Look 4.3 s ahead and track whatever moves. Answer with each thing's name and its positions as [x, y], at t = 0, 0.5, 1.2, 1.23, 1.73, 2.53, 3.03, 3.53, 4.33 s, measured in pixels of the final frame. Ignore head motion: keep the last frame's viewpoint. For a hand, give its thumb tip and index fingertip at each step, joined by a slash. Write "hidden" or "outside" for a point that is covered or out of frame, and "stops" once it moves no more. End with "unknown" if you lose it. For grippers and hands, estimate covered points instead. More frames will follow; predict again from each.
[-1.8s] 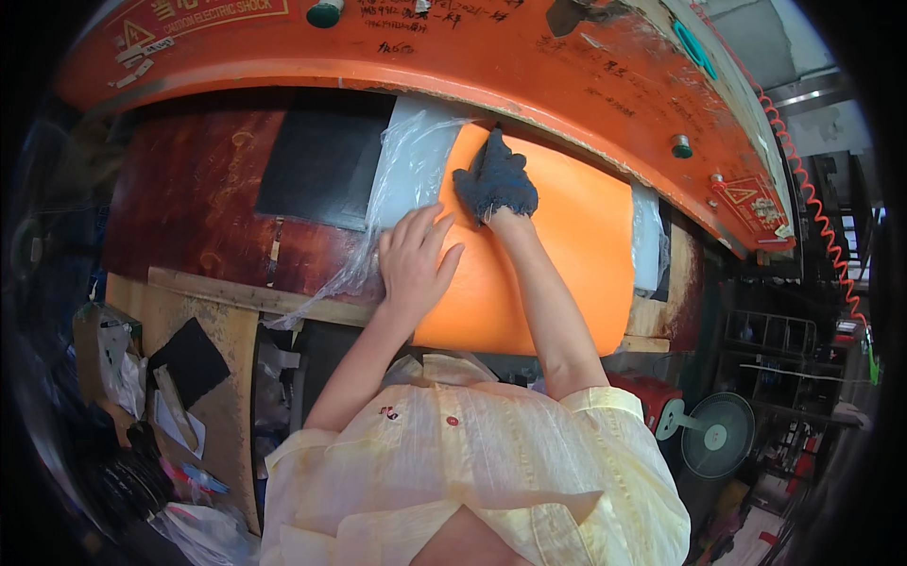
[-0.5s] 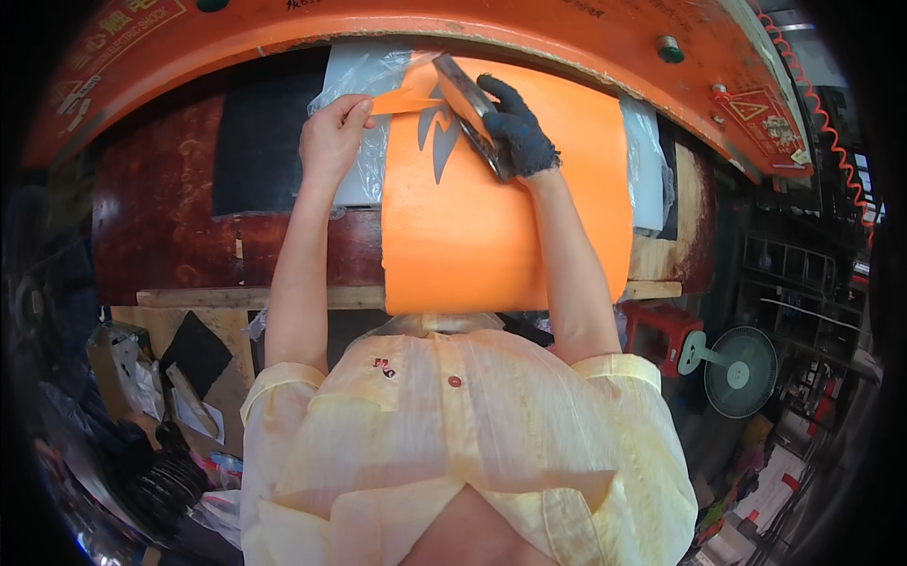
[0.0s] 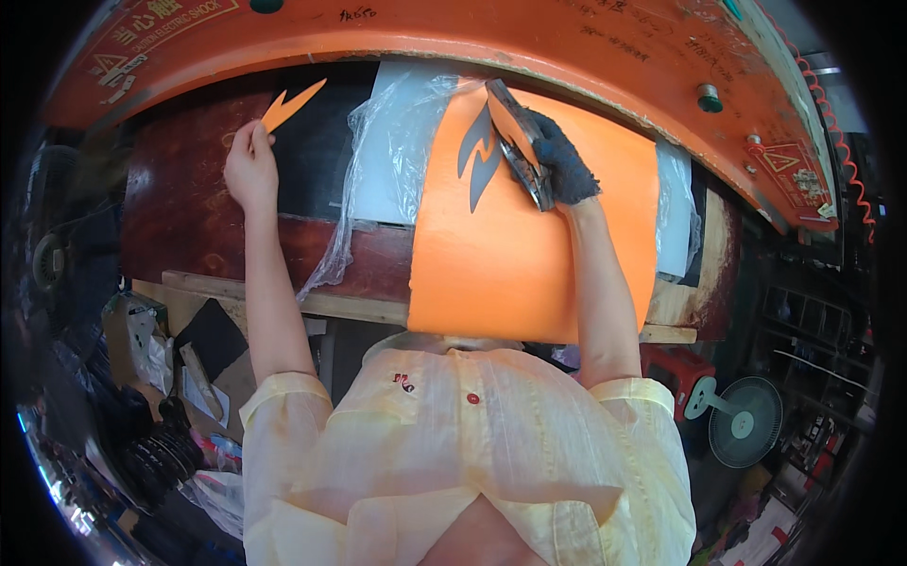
metal cutting die: [517, 146] [519, 151] [508, 147] [508, 148] [501, 154] [502, 142] [537, 144] [538, 144] [531, 152]
orange flame-shaped cutout: [288, 108] [286, 182] stops
orange flame-shaped cutout: [510, 130] [511, 138] hidden hidden hidden [475, 135] [262, 151] [265, 176] [265, 176]
left hand: [260, 129]/[260, 125] [502, 105]/[493, 121] [485, 105]/[482, 122] [483, 104]/[482, 121] [469, 148]/[456, 148] [473, 110]/[468, 137] [242, 133]/[259, 145] [420, 190]/[414, 164] [460, 200]/[451, 162]
right hand: [539, 147]/[516, 118] [526, 143]/[511, 117] [501, 140]/[507, 112] [504, 141]/[509, 112] [518, 162]/[511, 129] [499, 148]/[504, 114] [582, 144]/[532, 101] [583, 133]/[528, 113] [511, 145]/[550, 137]

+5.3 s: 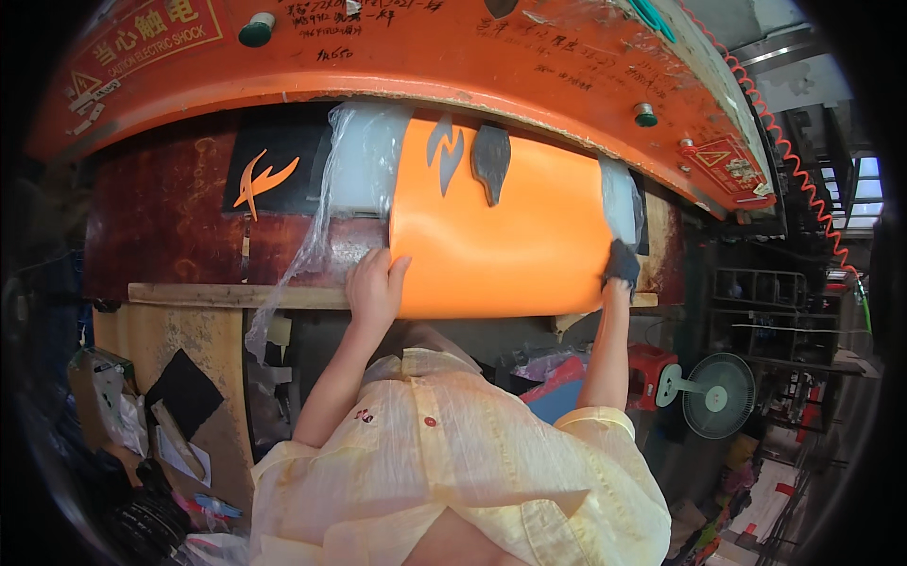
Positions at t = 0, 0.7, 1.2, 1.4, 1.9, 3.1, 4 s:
orange sheet: [499, 224] [516, 241] [518, 239] [511, 250] [511, 244] [515, 224] [515, 224]
metal cutting die: [490, 161] hidden hidden hidden hidden [548, 156] [543, 161]
orange flame-shaped cutout: hidden hidden hidden hidden hidden [538, 166] [530, 186]
dark red sliding table with white cutting board: [368, 226] [387, 239] [387, 246] [388, 242] [382, 246] stops
left hand: [407, 258]/[393, 267] [429, 278]/[403, 274] [431, 276]/[403, 273] [423, 270]/[397, 267] [428, 278]/[398, 274] [442, 299]/[413, 287] [538, 141]/[524, 137]
right hand: [598, 264]/[607, 260] [679, 186]/[665, 184] [615, 278]/[623, 271] [612, 276]/[617, 266] [604, 280]/[615, 271] [561, 137]/[546, 132] [546, 152]/[528, 133]

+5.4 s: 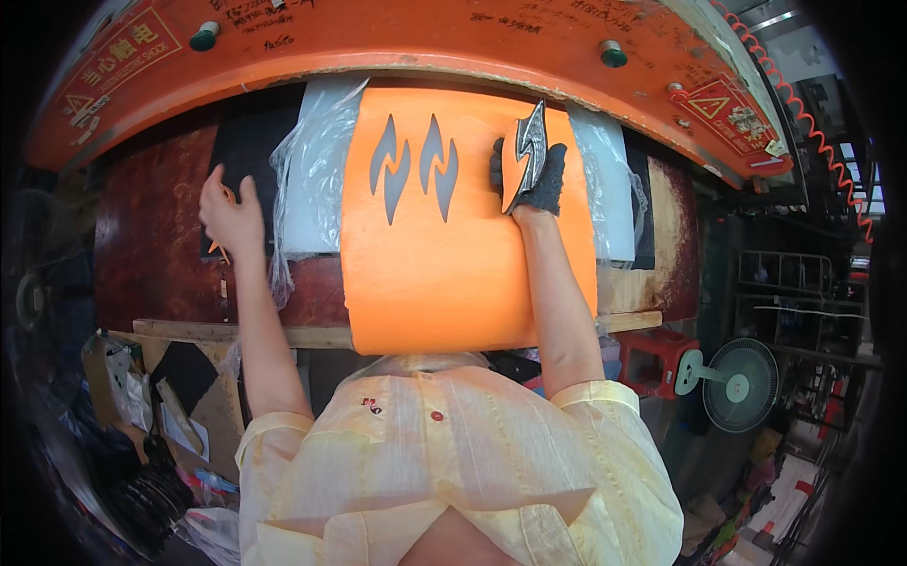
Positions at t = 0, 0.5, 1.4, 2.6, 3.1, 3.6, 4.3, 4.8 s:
orange sheet: [465, 226] [465, 226] [465, 226] [465, 226] [465, 226] [450, 209] [467, 166] [462, 170]
metal cutting die: [527, 156] [529, 154] [503, 166] [507, 157] [476, 152] [465, 130] stops
thin orange cutout strip: [227, 195] [199, 269] stops
orange flame-shaped cutout: [510, 170] [508, 166] [456, 140] [223, 235] stops
dark red sliding table with white cutting board: [326, 266] [326, 266] [326, 266] [326, 266] [326, 266] [316, 218] [320, 145] [314, 153]
left hand: [243, 179]/[223, 169] [507, 201]/[491, 167] [438, 122]/[440, 133] [384, 306]/[362, 279] [383, 302]/[373, 285] [371, 254]/[356, 254] [370, 154]/[352, 161] [366, 161]/[347, 165]
right hand: [559, 145]/[517, 135] [557, 148]/[513, 135] [513, 136]/[492, 132] [526, 126]/[514, 130] [481, 142]/[512, 127] [575, 128]/[565, 132] [597, 194]/[603, 202] [592, 192]/[595, 202]

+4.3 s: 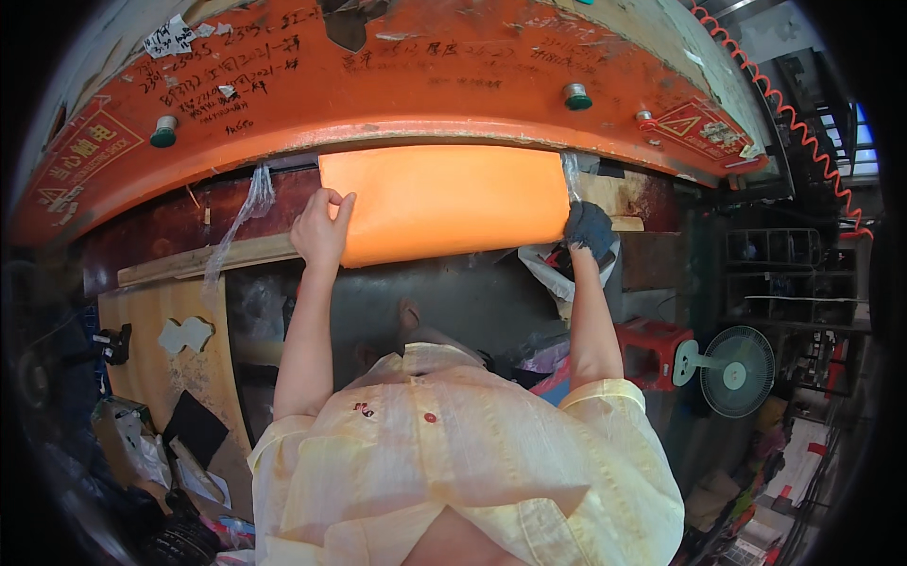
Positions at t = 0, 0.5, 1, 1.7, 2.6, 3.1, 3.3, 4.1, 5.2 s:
orange sheet: [446, 195] [442, 199] [448, 222] [441, 286] stops
metal cutting die: [447, 174] [447, 174] [447, 174] [489, 246] [532, 264] [523, 256] [528, 262] [527, 237] [512, 241]
orange flame-shaped cutout: hidden hidden hidden [490, 238] [507, 270] [500, 264] [501, 256] [506, 226] [192, 267]
dark red sliding table with white cutting board: [300, 195] [295, 206] [304, 255] [319, 350] stops
left hand: [351, 198]/[333, 207] [347, 205]/[329, 211] [359, 277]/[344, 281] [382, 375]/[370, 380] [526, 198]/[508, 188] [489, 186]/[483, 177] [438, 161]/[442, 153] [521, 244]/[490, 201] [191, 249]/[190, 252]
right hand: [577, 209]/[583, 215] [572, 208]/[575, 216] [587, 239]/[601, 234] [496, 211]/[503, 192] [532, 228]/[518, 200] [522, 228]/[505, 199] [526, 235]/[510, 207] [542, 205]/[523, 193] [528, 193]/[510, 185]

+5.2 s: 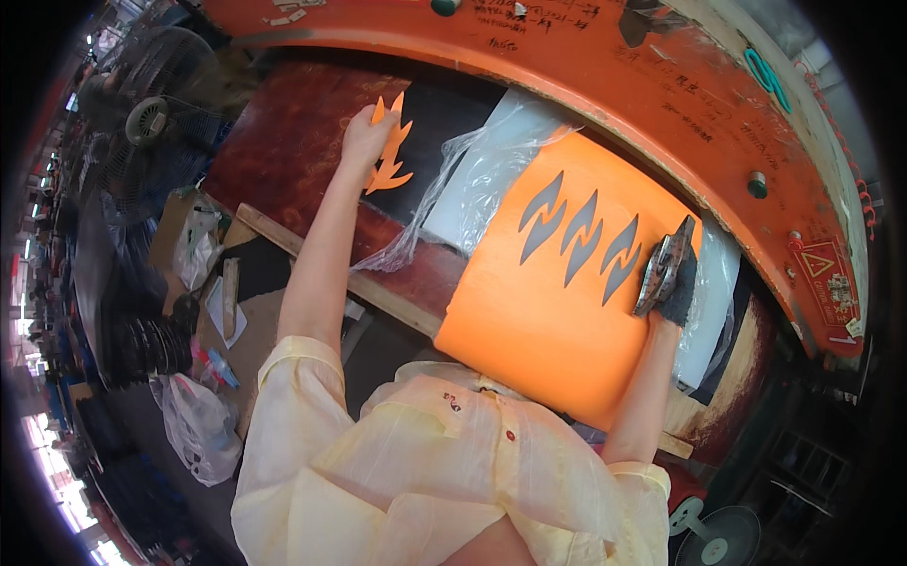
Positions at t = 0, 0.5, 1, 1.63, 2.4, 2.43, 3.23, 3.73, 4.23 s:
orange sheet: [564, 283] [564, 283] [564, 283] [581, 285] [603, 306] [605, 311] [621, 453] [555, 460] [317, 403]
metal cutting die: [663, 269] [662, 267] [668, 266] [714, 402] [716, 395] stops
clear plastic film: [482, 170] [482, 170] [482, 170] [482, 170] [497, 199] [496, 200] [551, 404] [520, 506] [301, 388]
orange flame-shaped cutout: [387, 125] [377, 173] stops
left hand: [396, 111]/[390, 116] [377, 160]/[375, 132] [467, 311]/[455, 293] [465, 311]/[453, 293] [496, 343]/[488, 325] [500, 360]/[494, 342] [473, 356]/[472, 304] [477, 304]/[491, 298] [221, 206]/[225, 187]
right hand: [687, 246]/[675, 234] [687, 242]/[670, 240] [691, 247]/[676, 241] [715, 393]/[719, 401] [498, 260]/[554, 248] [502, 265]/[552, 254] [635, 561]/[647, 548] outside [474, 551]/[478, 530]

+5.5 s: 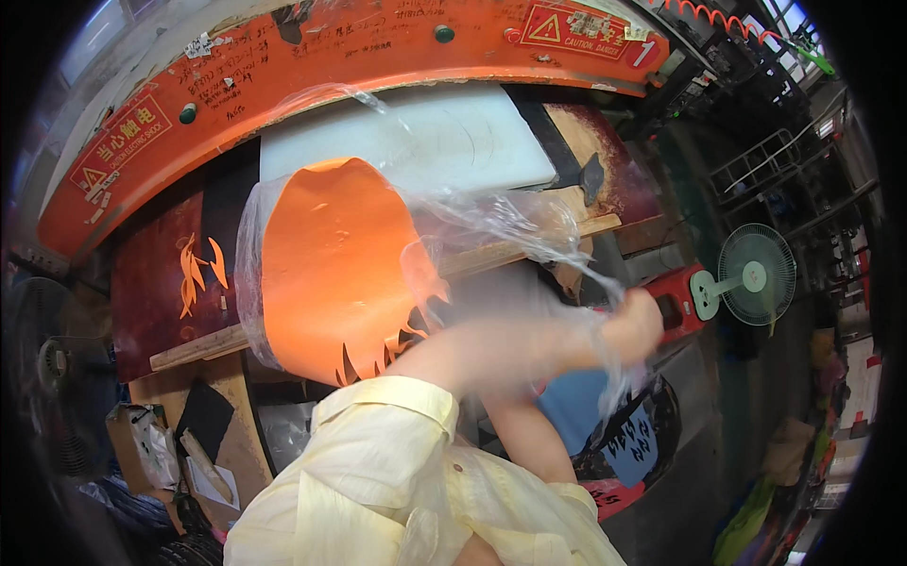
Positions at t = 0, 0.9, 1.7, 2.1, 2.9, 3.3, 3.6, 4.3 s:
orange sheet: [347, 276] [378, 299] [446, 238] [432, 222] [421, 218] [409, 204] stops
clear plastic film: [461, 233] [426, 237] [488, 162] [498, 144] [502, 140] [497, 138] [494, 135] [501, 162]
left hand: [628, 338]/[629, 332] [318, 176]/[314, 170] [230, 195]/[226, 194] [309, 322]/[308, 318] [346, 238]/[347, 231] [352, 249]/[329, 246] [355, 253]/[328, 256] [324, 156]/[301, 143]
right hand: [434, 321]/[427, 312] [491, 336]/[485, 313] [523, 254]/[530, 245] [504, 242]/[503, 235] [528, 163]/[517, 163] [508, 182]/[507, 194] [507, 182]/[501, 189] [483, 109]/[489, 122]

